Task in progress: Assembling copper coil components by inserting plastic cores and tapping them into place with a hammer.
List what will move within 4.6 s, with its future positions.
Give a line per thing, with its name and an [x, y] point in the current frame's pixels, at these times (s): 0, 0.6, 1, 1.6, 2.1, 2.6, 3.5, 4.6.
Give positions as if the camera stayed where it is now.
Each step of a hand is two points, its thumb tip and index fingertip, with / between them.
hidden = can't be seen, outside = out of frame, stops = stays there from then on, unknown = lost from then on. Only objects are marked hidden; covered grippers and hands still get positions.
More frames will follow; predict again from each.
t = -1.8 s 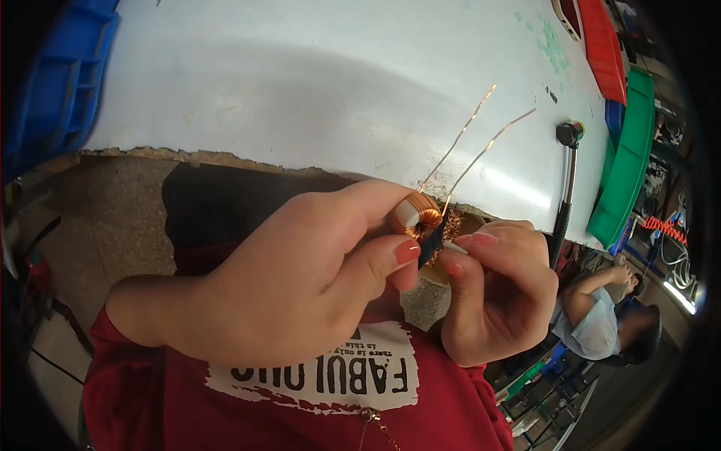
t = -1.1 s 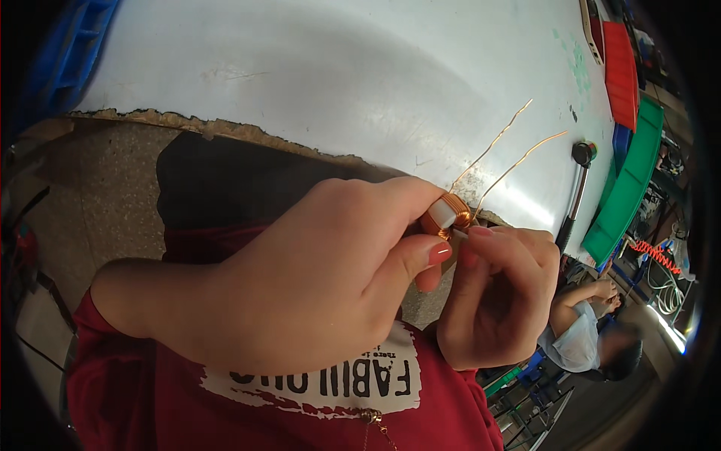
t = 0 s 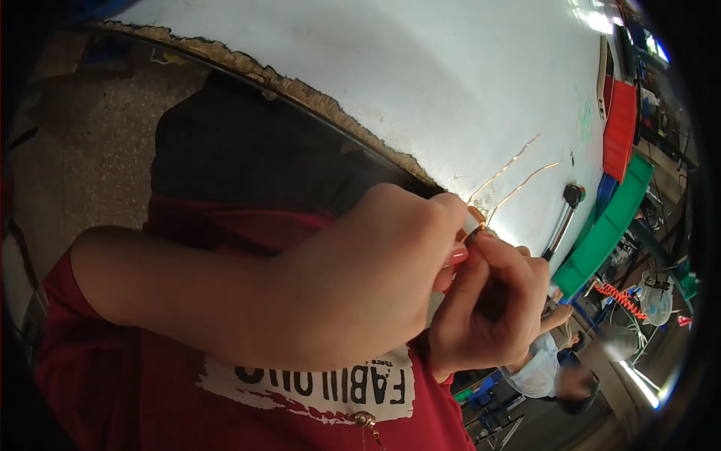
copper wire ring coil: [473, 221] [458, 214] [466, 189] [477, 186] [472, 178] [478, 181] [484, 172] [496, 170]
small pale plastic insert: [478, 232] [470, 225] [477, 198] [490, 195] [484, 190] [491, 192] hidden hidden
yellow-tipped hammer with black grip: [560, 231] [556, 235] [575, 301] [553, 300] [527, 272] [550, 299] [537, 267] [540, 264]
left hand: [425, 250]/[447, 250] [441, 239]/[457, 253] [450, 199]/[469, 238] [460, 196]/[476, 238] [468, 199]/[479, 244] [466, 197]/[475, 238] [471, 197]/[484, 233] [477, 201]/[482, 236]
right hand: [460, 244]/[478, 237] [550, 262]/[566, 256] [544, 320]/[535, 289] [515, 306]/[502, 290] [513, 307]/[502, 298] [520, 314]/[505, 299] [517, 298]/[503, 299] [530, 300]/[520, 298]

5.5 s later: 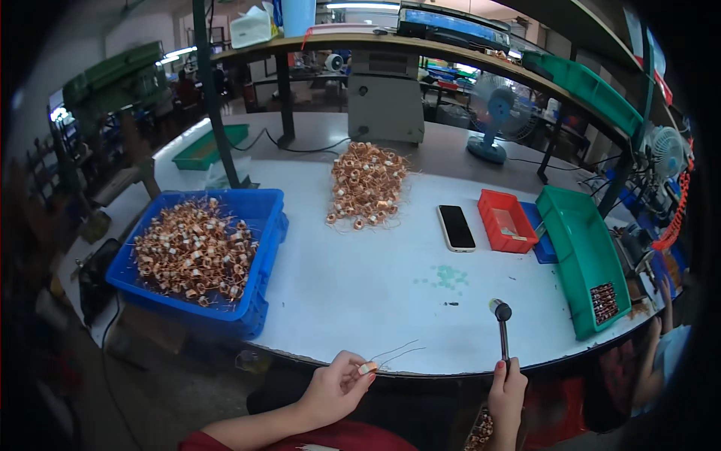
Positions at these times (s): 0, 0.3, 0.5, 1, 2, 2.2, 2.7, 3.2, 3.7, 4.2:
copper wire ring coil: [368, 368] [327, 330] [251, 266] hidden hidden hidden hidden hidden hidden hidden
yellow-tipped hammer with black grip: [504, 342] [512, 335] [512, 330] [511, 328] [515, 316] [514, 325] [528, 325] [522, 327] stops
left hand: [370, 380]/[364, 366] [324, 333]/[327, 319] [253, 276]/[249, 260] [165, 213]/[159, 206] [282, 275]/[270, 264] [277, 280]/[269, 269] [274, 296]/[267, 277] [266, 309]/[264, 280] [256, 295]/[258, 275] [248, 283]/[248, 266]
right hand: [501, 363]/[500, 375] [512, 356]/[510, 368] [511, 350]/[511, 362] [512, 345]/[513, 356] [517, 331]/[517, 347] [514, 339]/[517, 353] [528, 337]/[538, 335] [356, 223]/[358, 221] [345, 228]/[343, 220] [351, 227]/[355, 216]

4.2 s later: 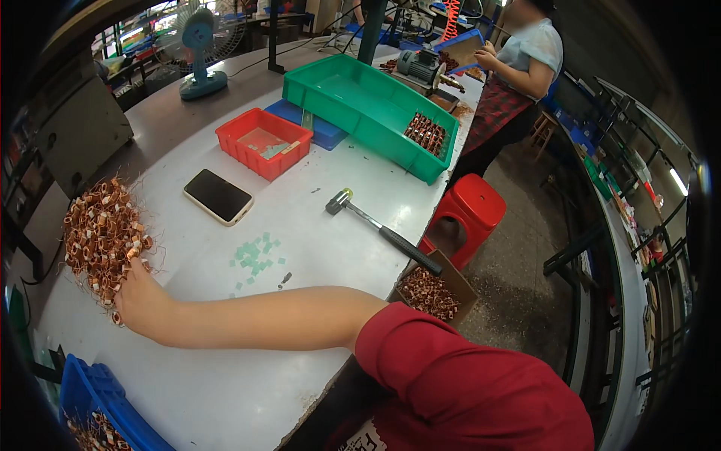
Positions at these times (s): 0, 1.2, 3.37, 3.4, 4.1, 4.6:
copper wire ring coil: hidden [287, 362] [309, 414] [311, 414] [296, 405] [300, 405]
left hand: outside [296, 389]/[273, 369] [317, 426]/[310, 401] [317, 426]/[310, 400] [298, 416]/[282, 387] [298, 420]/[284, 390]
right hand: [136, 306]/[127, 292] [310, 352]/[288, 345] [270, 391]/[294, 394] [263, 382]/[291, 391] [330, 392]/[328, 397] [326, 407]/[321, 402]

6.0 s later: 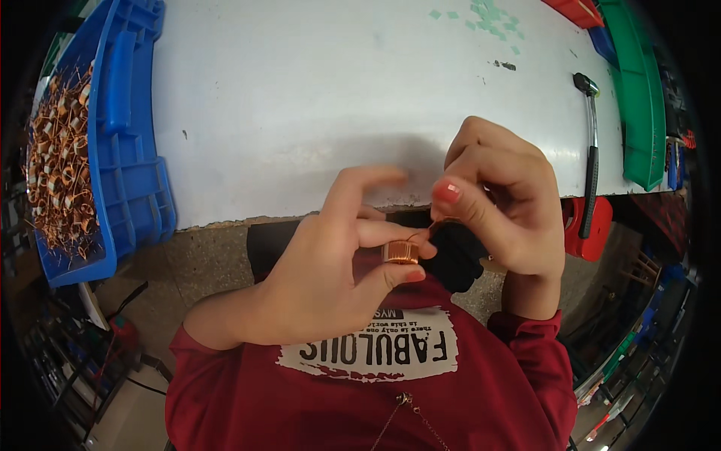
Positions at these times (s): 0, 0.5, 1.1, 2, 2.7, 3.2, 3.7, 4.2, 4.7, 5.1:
copper wire ring coil: [400, 253] [337, 129] [317, 122] [438, 182] [352, 191] [385, 164] [419, 157] [419, 163] [419, 170] [416, 176]
small pale plastic insert: hidden hidden hidden hidden hidden [510, 56] [488, 144] [430, 179] [422, 183] hidden
left hand: [408, 268]/[393, 207] [342, 122]/[350, 66] [324, 127]/[315, 83] [434, 196]/[433, 181] [366, 191]/[380, 188] [393, 178]/[409, 160] [411, 177]/[436, 159] unknown
right hand: [444, 203]/[437, 211] [378, 235]/[356, 217] [388, 204]/[373, 193] [460, 135]/[449, 175] [558, 64]/[549, 69] [521, 62]/[523, 62] [493, 152]/[494, 134] [442, 194]/[433, 178] [423, 205]/[423, 178] [423, 187]/[414, 178]

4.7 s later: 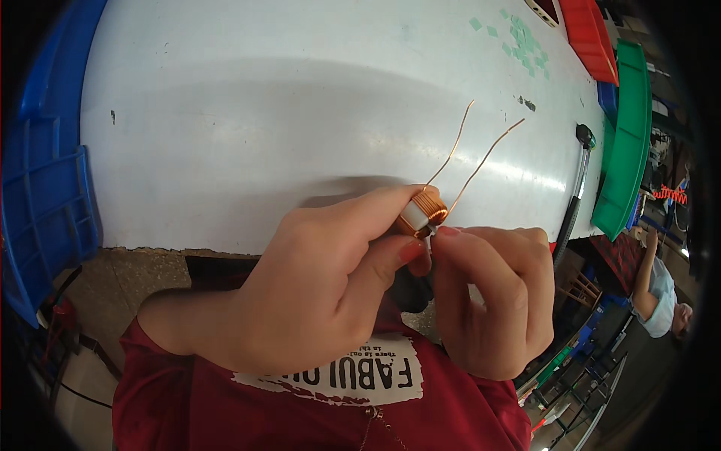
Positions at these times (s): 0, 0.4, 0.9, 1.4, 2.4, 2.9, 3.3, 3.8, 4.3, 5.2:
yellow-tipped hammer with black grip: [577, 193] [577, 193] [577, 193] [576, 197] [515, 288] [537, 282] [521, 269] [568, 257] [565, 221] [505, 245]
copper wire ring coil: [422, 213] [418, 222] [383, 210] [301, 213] [401, 243] [415, 232] [425, 231] [418, 244] hidden hidden
left hand: [405, 247]/[432, 201] [379, 261]/[421, 212] [388, 223]/[402, 200] [312, 194]/[342, 215] [394, 264]/[411, 289] [412, 245]/[434, 268] [420, 260]/[434, 261] [415, 258]/[425, 270] unknown
right hand: [423, 262]/[440, 238] [426, 238]/[432, 240] [429, 263]/[487, 226] [556, 210]/[577, 206] [489, 321]/[498, 299] [518, 304]/[507, 296] [515, 299]/[514, 290] [547, 285]/[533, 280] [539, 241]/[521, 254] [492, 267]/[491, 262]

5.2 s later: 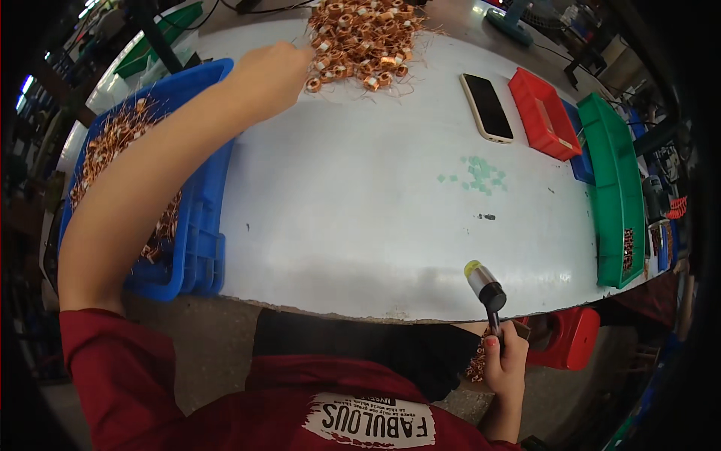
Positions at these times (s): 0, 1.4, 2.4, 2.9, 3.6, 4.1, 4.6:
yellow-tipped hammer with black grip: [493, 318] [486, 299] [542, 284] stops
copper wire ring coil: hidden outside [426, 307] [411, 302] [396, 356] [406, 359] [404, 349]
left hand: [298, 75]/[293, 72] outside [416, 331]/[430, 292] [406, 297]/[408, 269] [391, 371]/[411, 347] [404, 377]/[417, 352] [397, 362]/[414, 337]
right hand: [487, 337]/[488, 335] [489, 328]/[496, 327] [442, 334]/[448, 323] [393, 355]/[401, 349] [443, 336]/[455, 317] [494, 331]/[455, 350] [407, 413]/[415, 397]

